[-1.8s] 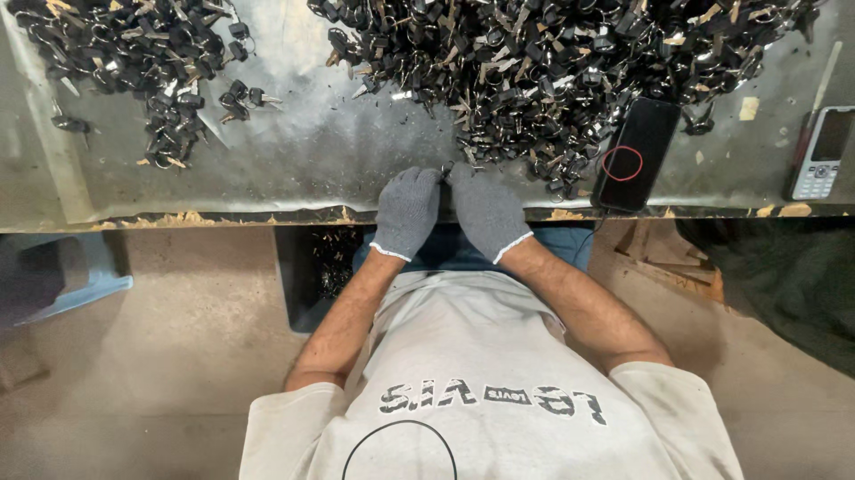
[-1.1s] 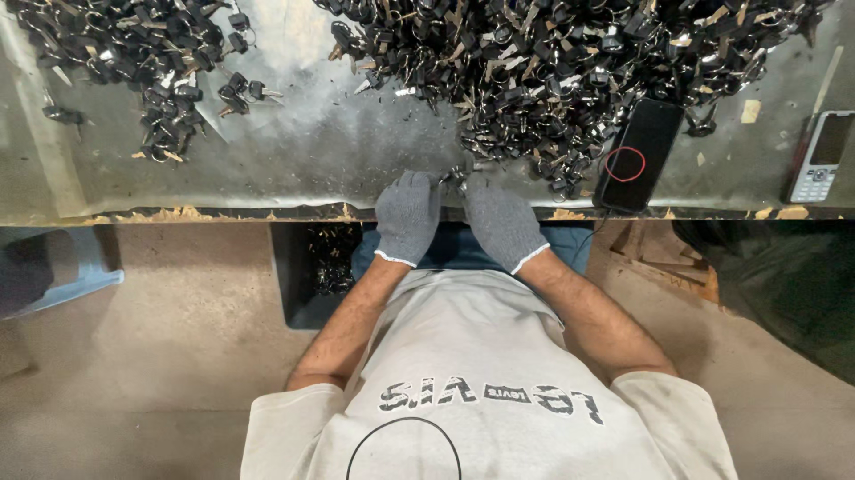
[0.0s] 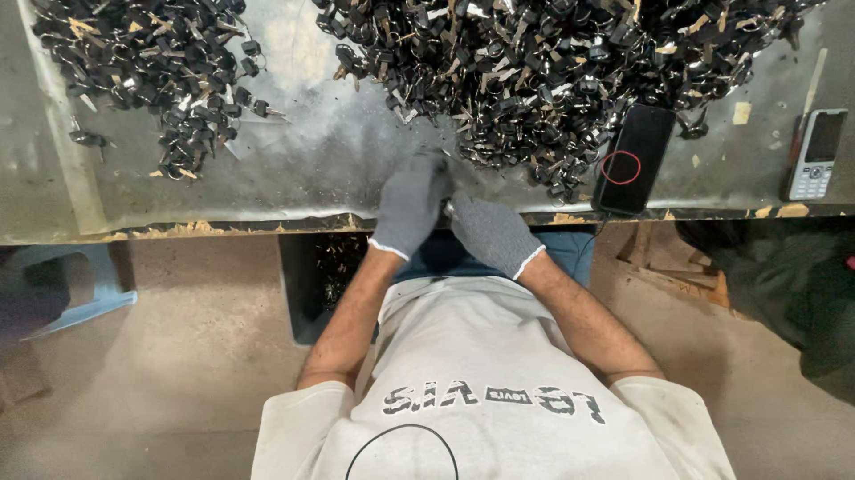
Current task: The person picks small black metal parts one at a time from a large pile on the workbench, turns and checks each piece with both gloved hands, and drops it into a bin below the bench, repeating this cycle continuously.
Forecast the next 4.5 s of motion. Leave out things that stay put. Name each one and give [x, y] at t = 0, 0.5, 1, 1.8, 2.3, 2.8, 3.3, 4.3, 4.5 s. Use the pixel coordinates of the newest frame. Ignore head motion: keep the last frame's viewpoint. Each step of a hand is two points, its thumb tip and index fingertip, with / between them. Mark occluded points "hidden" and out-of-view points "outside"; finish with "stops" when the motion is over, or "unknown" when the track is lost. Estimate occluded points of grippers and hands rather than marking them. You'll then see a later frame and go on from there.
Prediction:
black-headed keys on a ring: [436, 159] [448, 174] [445, 179] [453, 177] [450, 177] [448, 177] [448, 190] [447, 182] [445, 184]
small metal trimming tool: [449, 208] [456, 192] [460, 198] hidden hidden hidden hidden [467, 194] [467, 207]
left hand: [444, 180]/[439, 164] [438, 197]/[439, 185] [440, 201]/[440, 190] [442, 199]/[444, 187] [440, 196]/[443, 185] [441, 198]/[447, 180] [442, 201]/[429, 203] [448, 202]/[438, 199] [436, 198]/[432, 188]
right hand: [456, 224]/[461, 209] [458, 205]/[460, 153] [461, 209]/[473, 191] [468, 201]/[472, 168] [464, 198]/[468, 185] [454, 208]/[461, 187] [470, 212]/[472, 196] [465, 210]/[466, 168] [466, 219]/[467, 190]

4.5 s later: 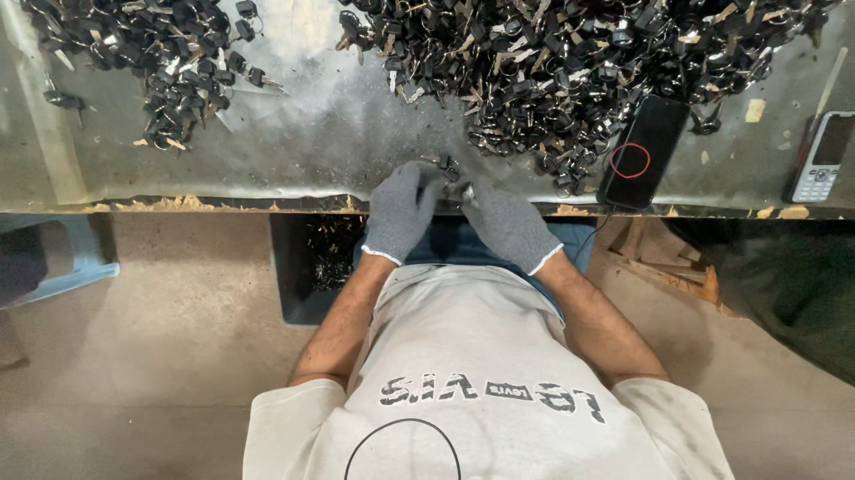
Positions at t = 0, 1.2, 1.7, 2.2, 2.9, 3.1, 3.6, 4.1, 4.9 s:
black-headed keys on a ring: [448, 168] [456, 160] [449, 150] [280, 115] hidden hidden hidden hidden hidden
small metal trimming tool: [468, 193] [467, 186] [460, 183] [453, 180] [465, 173] [456, 164] hidden hidden hidden
left hand: [437, 182]/[433, 172] [461, 172]/[445, 135] [434, 182]/[440, 155] [375, 99]/[356, 79] [433, 176]/[433, 156] [432, 176]/[434, 161] [436, 179]/[438, 165] [437, 182]/[441, 167] [433, 173]/[437, 148]
right hand: [466, 206]/[468, 175] [467, 199]/[477, 176] [456, 189]/[466, 178] [451, 193]/[466, 167] [466, 204]/[470, 180] [455, 185]/[465, 169] [455, 184]/[467, 172] [458, 179]/[469, 179] [466, 183]/[473, 175]

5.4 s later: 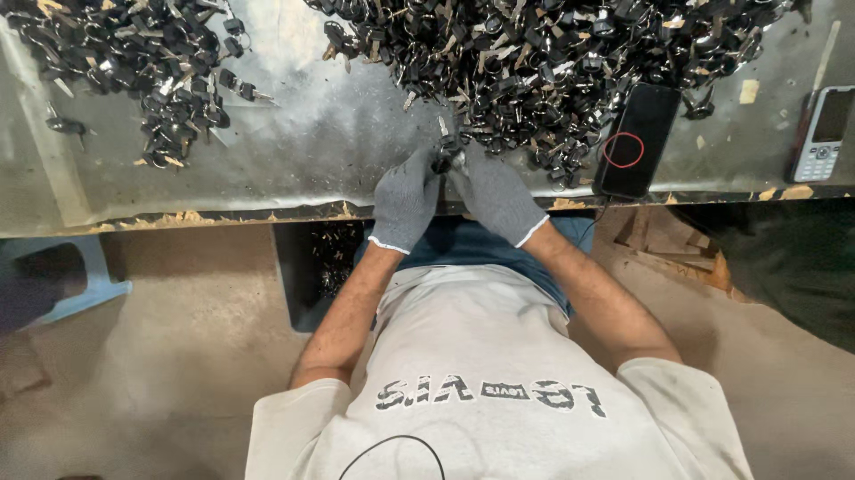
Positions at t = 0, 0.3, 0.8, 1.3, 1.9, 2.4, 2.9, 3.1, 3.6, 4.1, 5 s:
black-headed keys on a ring: [445, 151] [446, 162] [448, 167] [452, 160] [451, 170] [380, 142] [225, 120] stops
black-headed keys on a ring: hidden hidden hidden hidden hidden hidden [457, 163] [464, 164] [436, 153] stops
small metal trimming tool: [460, 159] [459, 170] [457, 187] [466, 172] [463, 173] [461, 174] [458, 191] [459, 199] [445, 165] [454, 167] hidden
left hand: [433, 179]/[427, 149] [438, 181]/[427, 181] [436, 181]/[427, 181] [436, 179]/[433, 168] [436, 182]/[427, 180] [397, 155]/[394, 157] [459, 160]/[457, 130] [466, 172]/[461, 161] [426, 170]/[427, 153] [434, 175]/[418, 141] [428, 179]/[433, 155]
right hand: [454, 175]/[468, 155] [467, 194]/[472, 182] [462, 198]/[468, 174] [466, 189]/[476, 177] [468, 191]/[474, 183] [456, 192]/[464, 160] [459, 206]/[466, 178] [458, 212]/[467, 200] [447, 182]/[455, 152] [455, 180]/[462, 147] [461, 182]/[465, 176]

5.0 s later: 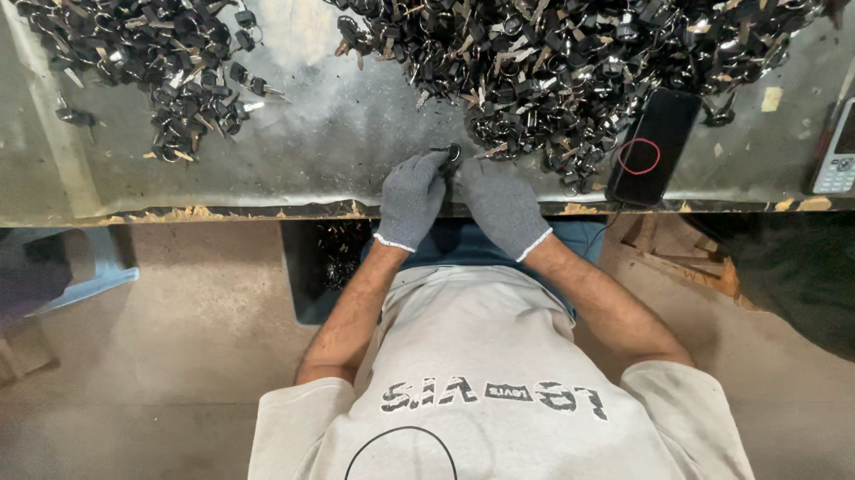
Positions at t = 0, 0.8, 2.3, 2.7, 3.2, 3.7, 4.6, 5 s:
black-headed keys on a ring: [450, 156] [460, 165] [453, 154] [455, 157] [449, 157] [457, 164] [243, 82] [243, 82]
black-headed keys on a ring: hidden hidden hidden hidden hidden hidden [437, 109] [444, 155]
small metal trimming tool: hidden [475, 176] [470, 170] [467, 165] [464, 157] [464, 163] [465, 174] [472, 161]
left hand: [438, 178]/[443, 154] [447, 178]/[437, 179] [441, 173]/[441, 156] [441, 175]/[444, 166] [435, 174]/[430, 147] [446, 187]/[438, 187] [435, 110]/[421, 105] [448, 172]/[445, 152]
right hand: [471, 181]/[475, 175] [478, 212]/[483, 189] [469, 185]/[483, 162] [469, 179]/[473, 169] [455, 177]/[464, 158] [470, 184]/[477, 178] [466, 187]/[480, 172] [468, 184]/[478, 153]

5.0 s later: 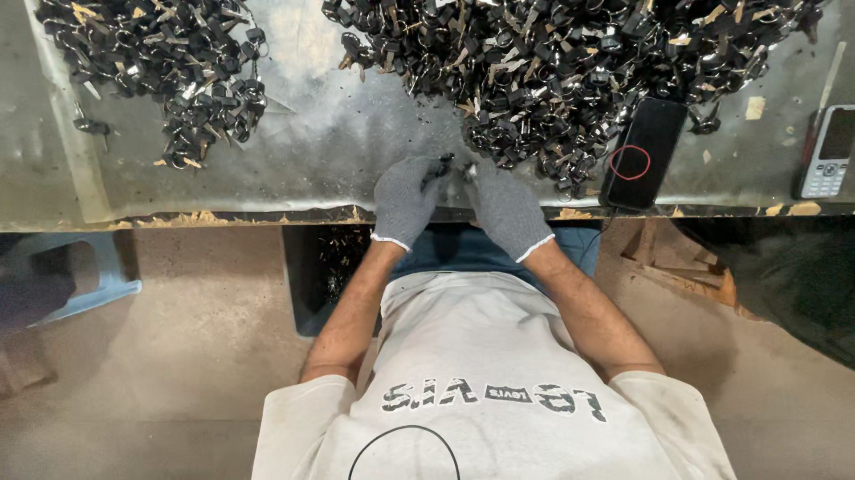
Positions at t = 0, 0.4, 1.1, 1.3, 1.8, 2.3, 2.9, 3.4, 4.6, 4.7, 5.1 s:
small metal trimming tool: [470, 171] [453, 173] [455, 169] [455, 168] [457, 165] [451, 174] hidden hidden [455, 190] [478, 180] [469, 178]
left hand: [447, 180]/[443, 161] [433, 182]/[428, 149] [434, 184]/[433, 157] [440, 183]/[443, 168] [437, 185]/[434, 150] [432, 182]/[439, 158] [443, 197]/[439, 195] [440, 190]/[435, 184] [452, 178]/[454, 159] [442, 181]/[436, 165] [441, 184]/[440, 177]
right hand: [466, 193]/[475, 164] [458, 190]/[462, 149] [465, 191]/[468, 166] [465, 187]/[469, 156] [457, 185]/[462, 154] [448, 191]/[458, 179] [468, 197]/[475, 189] [464, 183]/[483, 157] [458, 207]/[472, 191] [475, 197]/[488, 185] [465, 188]/[473, 182]

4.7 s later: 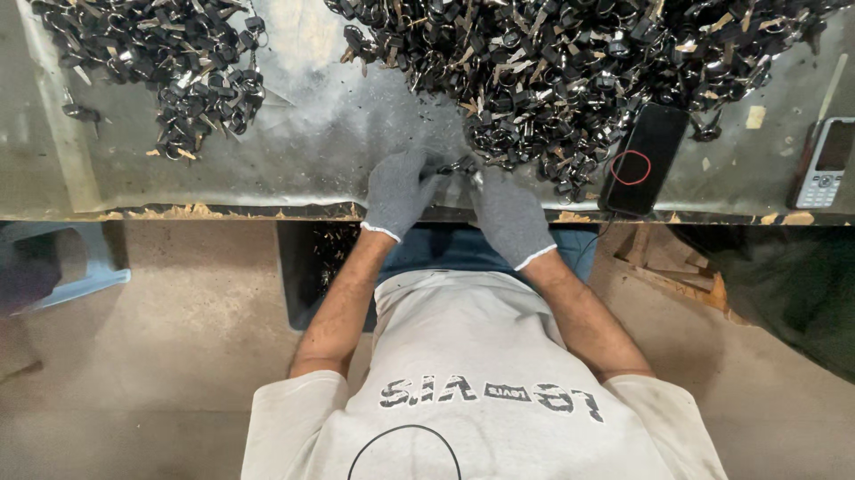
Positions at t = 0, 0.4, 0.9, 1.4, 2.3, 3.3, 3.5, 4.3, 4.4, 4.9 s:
black-headed keys on a ring: [458, 167] [450, 167] [451, 164] [440, 156] [448, 154] [246, 123] stops
black-headed keys on a ring: hidden hidden hidden hidden hidden [424, 86] [467, 172] [450, 160] [448, 153] [449, 163]
small metal trimming tool: [477, 179] [468, 176] [457, 173] [467, 187] hidden [457, 175] hidden hidden hidden hidden
left hand: [441, 179]/[435, 162] [440, 182]/[439, 175] [442, 184]/[439, 175] [451, 181]/[424, 138] [436, 179]/[438, 169] [446, 72]/[438, 60] [458, 169]/[467, 158] [438, 179]/[442, 166] stops
right hand: [473, 195]/[487, 184] [464, 187]/[472, 181] [456, 196]/[461, 164] [468, 203]/[483, 186] [463, 185]/[466, 169] [455, 189]/[467, 155] [471, 197]/[478, 179] [470, 182]/[475, 169] [461, 178]/[462, 173] [465, 175]/[472, 171]

